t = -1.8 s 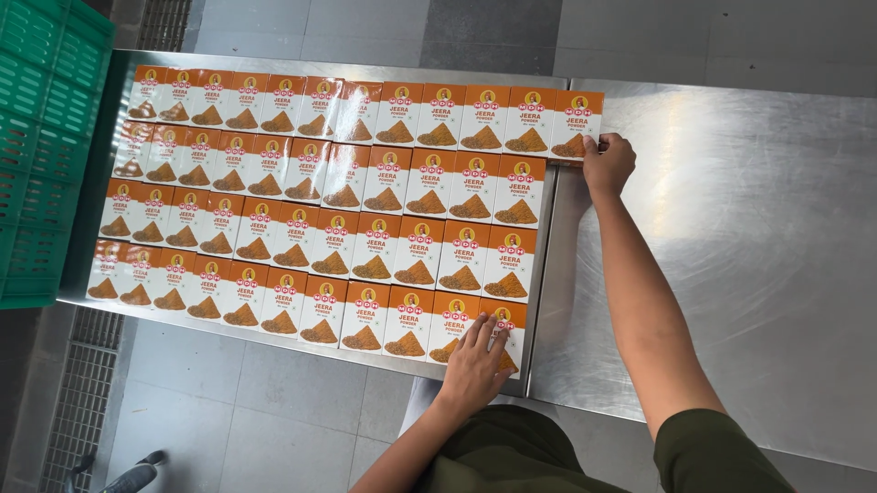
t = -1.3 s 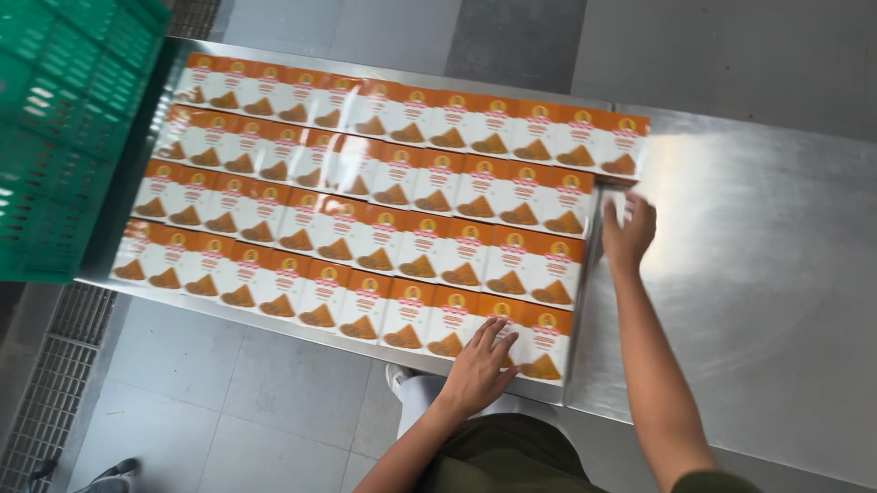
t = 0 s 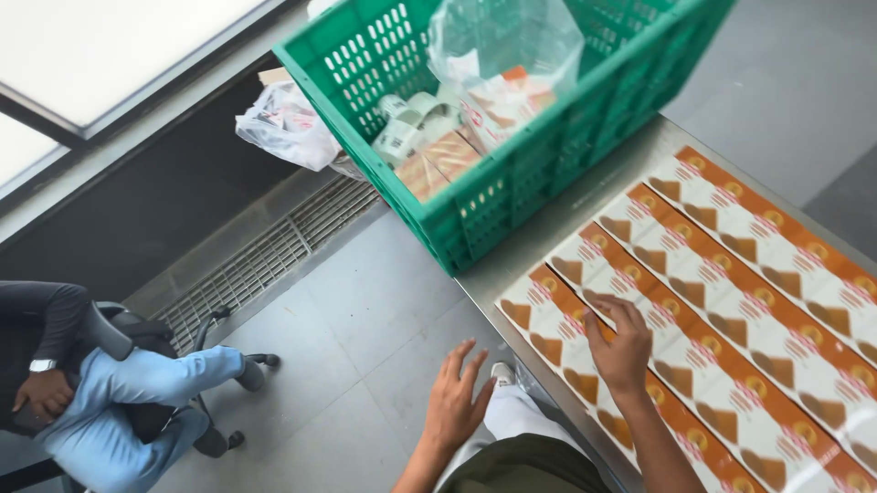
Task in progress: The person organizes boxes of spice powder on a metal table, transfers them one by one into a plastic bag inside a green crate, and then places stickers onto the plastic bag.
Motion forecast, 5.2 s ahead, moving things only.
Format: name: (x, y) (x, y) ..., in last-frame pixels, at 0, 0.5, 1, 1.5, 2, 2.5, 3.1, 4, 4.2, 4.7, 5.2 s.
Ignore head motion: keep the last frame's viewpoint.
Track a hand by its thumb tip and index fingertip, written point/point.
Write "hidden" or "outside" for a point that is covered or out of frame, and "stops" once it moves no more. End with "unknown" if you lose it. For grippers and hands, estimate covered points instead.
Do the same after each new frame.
orange and white jeera powder box: (504, 93) (504, 93) (504, 93) (500, 124) (503, 123) (444, 60) (458, 63) (537, 230) (568, 376) outside outside
clear plastic bag: (504, 66) (504, 66) (504, 66) (483, 94) (443, 73) (426, 61) (419, 50) (419, 50) (419, 50) (419, 50) hidden
left hand: (493, 381)/(483, 351) (426, 223)/(426, 197) (476, 118)/(480, 118) (488, 181)/(550, 143) (504, 132)/(514, 112) (421, 108)/(457, 30) (449, 114)/(457, 42) (440, 269)/(450, 219) (505, 373)/(529, 334) outside outside
right hand: (586, 310)/(593, 305) (547, 202)/(557, 197) (460, 114)/(469, 108) (442, 136)/(456, 140) (454, 135)/(469, 143) (439, 106)/(477, 93) (447, 107)/(478, 98) (500, 266)/(530, 260) (533, 398)/(557, 398) outside outside

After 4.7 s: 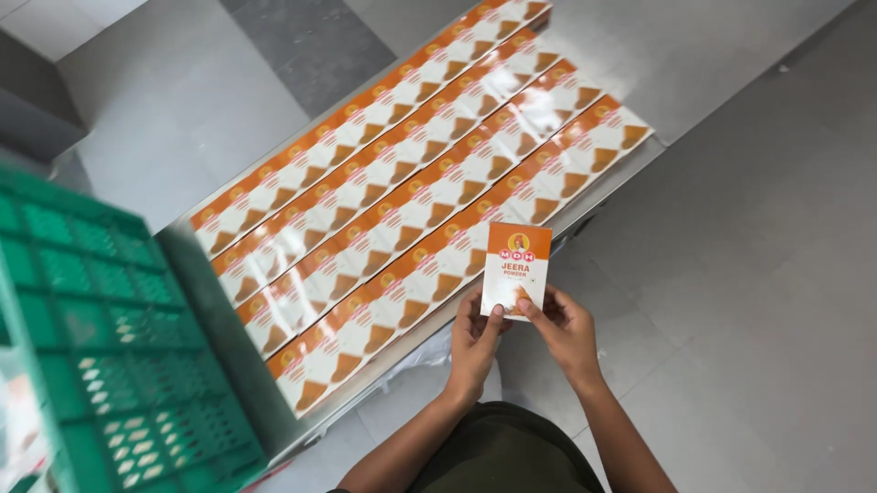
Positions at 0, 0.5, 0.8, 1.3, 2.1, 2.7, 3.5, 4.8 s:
orange and white jeera powder box: (515, 271) (606, 140) (654, 79) (652, 43) (597, 14) (593, 8) stops
left hand: (499, 308)/(491, 285) (581, 194)/(567, 182) (627, 147)/(609, 136) (635, 103)/(608, 100) (594, 94)/(566, 78) (594, 91)/(566, 74) (574, 137)/(556, 122) (418, 412)/(396, 418)
right hand: (525, 304)/(526, 288) (606, 189)/(606, 186) (652, 134)/(647, 132) (644, 96)/(636, 100) (590, 58)/(598, 65) (584, 57)/(590, 63) (618, 56)/(616, 77) (339, 215)/(343, 210)

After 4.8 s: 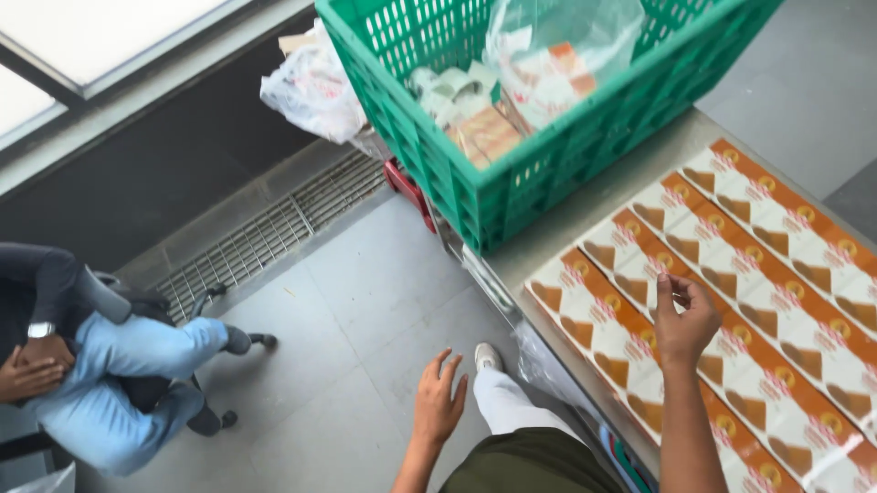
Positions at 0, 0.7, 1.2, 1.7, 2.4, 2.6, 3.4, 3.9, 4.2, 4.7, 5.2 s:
orange and white jeera powder box: (551, 68) (551, 68) (536, 100) (537, 119) (530, 67) (525, 38) (464, 147) (526, 436) outside outside outside
clear plastic bag: (562, 52) (562, 52) (562, 52) (547, 75) (477, 33) stops
left hand: (465, 376)/(458, 355) (407, 113)/(406, 86) (493, 42)/(508, 21) (494, 102)/(502, 96) outside outside (434, 138)/(469, 108) (505, 411)/(536, 393) (561, 465)/(591, 447) outside outside
right hand: (663, 276)/(669, 278) (594, 86)/(603, 91) (526, 108)/(546, 93) (520, 130)/(550, 107) (509, 105)/(546, 39) (495, 90)/(534, 6) (405, 189)/(489, 174) (497, 468)/(541, 471) outside outside outside

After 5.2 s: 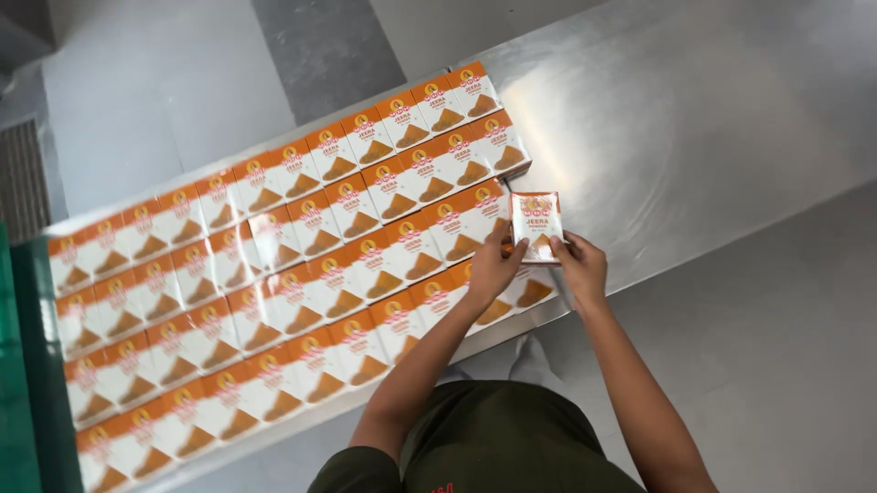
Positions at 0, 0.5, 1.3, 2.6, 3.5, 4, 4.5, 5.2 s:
orange and white jeera powder box: (536, 227) (545, 181) (533, 176) hidden hidden hidden hidden hidden
orange and white jeera powder box: hidden hidden hidden hidden hidden (34, 308) outside outside
left hand: (525, 239)/(509, 219) (530, 231)/(500, 201) (529, 228)/(501, 195) (222, 431)/(183, 421) outside outside outside outside
right hand: (555, 238)/(556, 229) (544, 195)/(553, 194) (533, 187)/(541, 187) (265, 330)/(269, 314) outside (51, 344)/(29, 291) outside outside

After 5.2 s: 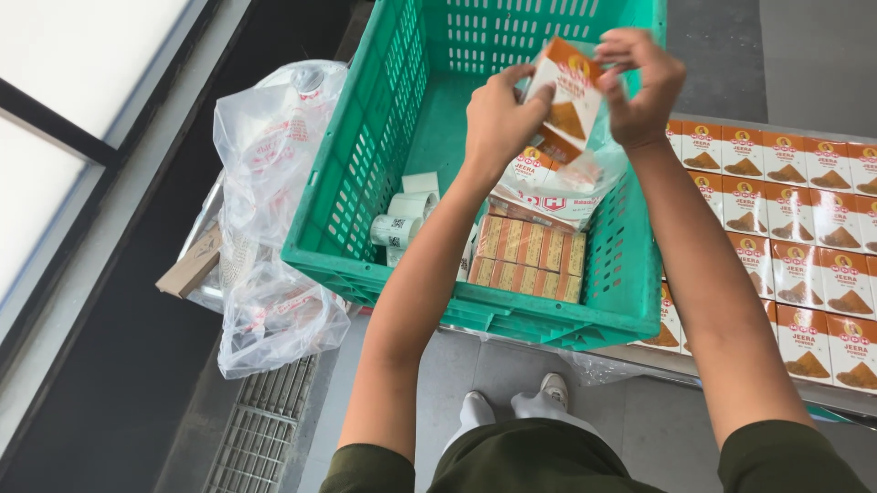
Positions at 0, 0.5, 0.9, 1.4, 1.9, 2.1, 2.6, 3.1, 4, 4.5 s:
orange and white jeera powder box: (566, 92) (629, 89) (748, 241) outside outside outside outside outside outside outside
left hand: (550, 94)/(533, 73) (606, 99)/(587, 46) (712, 272)/(675, 184) (844, 471)/(822, 408) outside outside outside outside outside outside
right hand: (588, 82)/(598, 44) (644, 126)/(647, 104) (752, 263)/(741, 230) (874, 484)/(860, 455) outside outside outside outside outside outside

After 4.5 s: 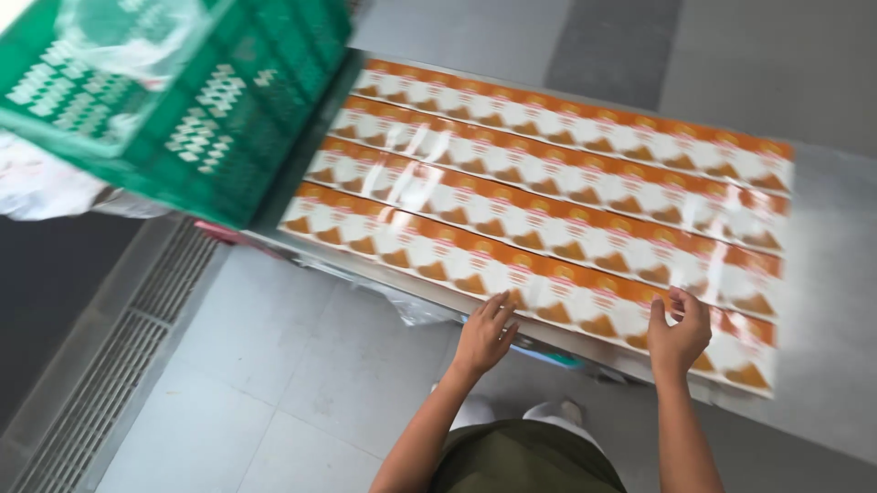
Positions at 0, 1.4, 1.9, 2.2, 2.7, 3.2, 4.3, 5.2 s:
orange and white jeera powder box: hidden (73, 44) (209, 89) (181, 76) (175, 63) outside (277, 295) (643, 321)
clear plastic bag: (130, 30) (130, 30) (275, 77) (251, 67) (243, 68) (92, 56) (92, 56) hidden
left hand: (517, 325)/(514, 305) (65, 53)/(46, 27) (207, 68)/(210, 64) (235, 97)/(240, 94) (201, 58)/(201, 57) outside (311, 304)/(339, 290) (604, 323)/(610, 310)
right hand: (657, 298)/(672, 290) (171, 55)/(175, 44) (257, 126)/(266, 104) (233, 118)/(244, 91) (232, 111)/(244, 81) (138, 62)/outside (304, 338)/(345, 283) (624, 364)/(630, 362)

